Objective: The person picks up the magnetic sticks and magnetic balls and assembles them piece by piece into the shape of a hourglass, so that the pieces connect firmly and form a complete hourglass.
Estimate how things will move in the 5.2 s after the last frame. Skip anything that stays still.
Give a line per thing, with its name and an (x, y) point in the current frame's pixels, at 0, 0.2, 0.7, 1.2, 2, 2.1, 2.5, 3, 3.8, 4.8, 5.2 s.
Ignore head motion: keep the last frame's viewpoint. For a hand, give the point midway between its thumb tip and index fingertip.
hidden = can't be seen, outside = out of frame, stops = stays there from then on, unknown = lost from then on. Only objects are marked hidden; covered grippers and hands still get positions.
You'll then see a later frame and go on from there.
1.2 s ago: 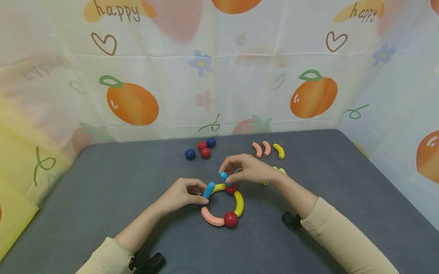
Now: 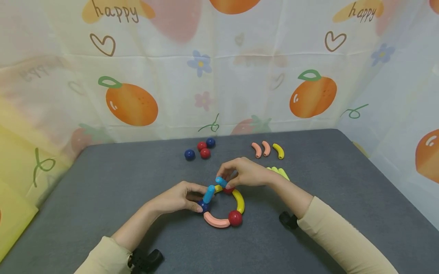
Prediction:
blue magnetic stick: (222, 182) (222, 182) (218, 181) (216, 181) (213, 182) stops
lime green magnetic stick: (264, 178) (264, 178) (264, 178) (264, 178) (264, 178) (264, 176) (260, 177) (254, 177) (258, 177) (236, 181) (231, 193)
right hand: (218, 184) (219, 183) (236, 170) (251, 167) (256, 176) (256, 178) (251, 179) (245, 178) (250, 175) (231, 183) (226, 192)

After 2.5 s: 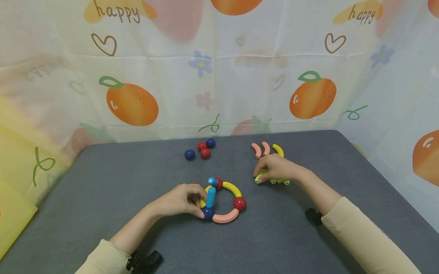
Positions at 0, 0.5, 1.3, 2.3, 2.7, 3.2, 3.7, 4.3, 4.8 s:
lime green magnetic stick: (261, 177) (254, 177) (258, 178) (236, 182) (232, 193) (232, 194) (231, 193) stops
left hand: (204, 207) (204, 207) (204, 208) (204, 209) (204, 209) (202, 187) (208, 187) stops
right hand: (251, 179) (245, 178) (250, 175) (231, 183) (226, 193) (229, 196) (227, 196) (224, 193) (224, 193)

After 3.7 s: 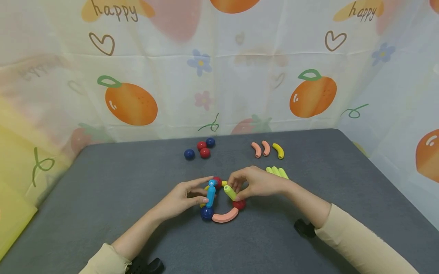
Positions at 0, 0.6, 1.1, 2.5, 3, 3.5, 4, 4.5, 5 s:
blue magnetic stick: (211, 197) (210, 198) (211, 198) (210, 201) (211, 205) (213, 209) stops
blue magnetic stick: (213, 183) (213, 184) (213, 183) (209, 186) (208, 191) stops
dark blue magnetic ball: (189, 155) (189, 155) (189, 155) (189, 155) (189, 155) (190, 156) (193, 163) (202, 163) (213, 184)
left hand: (208, 187) (208, 188) (208, 189) (205, 192) (202, 194) stops
right hand: (227, 195) (224, 193) (223, 193) (210, 159) (188, 152) (184, 157) (186, 163) (196, 164) (208, 188)

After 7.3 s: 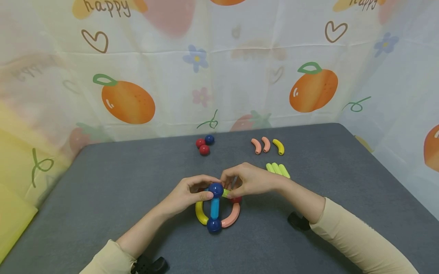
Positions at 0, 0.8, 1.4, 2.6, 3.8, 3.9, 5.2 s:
blue magnetic stick: (215, 208) (219, 204) (222, 204) stops
blue magnetic stick: hidden (205, 195) (205, 200) (205, 202) stops
lime green magnetic stick: (227, 194) (222, 187) hidden hidden hidden hidden hidden
lime green magnetic stick: (270, 167) (270, 167) (270, 167) (269, 171) (231, 168) (221, 167) (199, 181)
left hand: (214, 187) (208, 193) (210, 193) (210, 195) (210, 191) (209, 188) (207, 188)
right hand: (220, 193) (227, 182) (257, 164) (264, 171) (226, 163) (218, 162) (197, 174)

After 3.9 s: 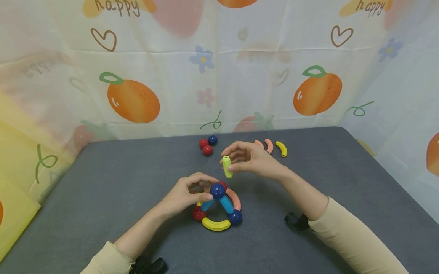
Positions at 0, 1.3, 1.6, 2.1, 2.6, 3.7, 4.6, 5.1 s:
lime green magnetic stick: (228, 167) (206, 180) (205, 181) (201, 183) stops
lime green magnetic stick: (281, 172) (281, 172) (281, 172) (281, 172) (281, 172) (281, 172) (270, 158) (254, 161)
right hand: (222, 163) (201, 174) (213, 159) (245, 151) (269, 159) (273, 171) (263, 159) (246, 157)

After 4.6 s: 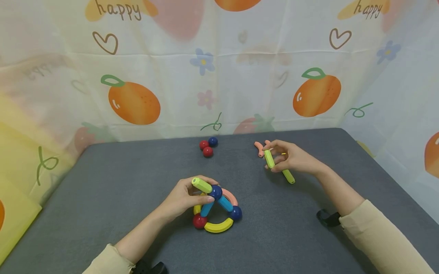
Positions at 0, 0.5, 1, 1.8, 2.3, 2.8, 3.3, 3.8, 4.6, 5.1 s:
lime green magnetic stick: (270, 159) (254, 162) (238, 168) (218, 175) (217, 176) stops
right hand: (263, 160) (246, 158) (232, 164) (214, 172) (213, 174) (219, 158) (214, 142) (205, 144) (201, 153) (202, 156)

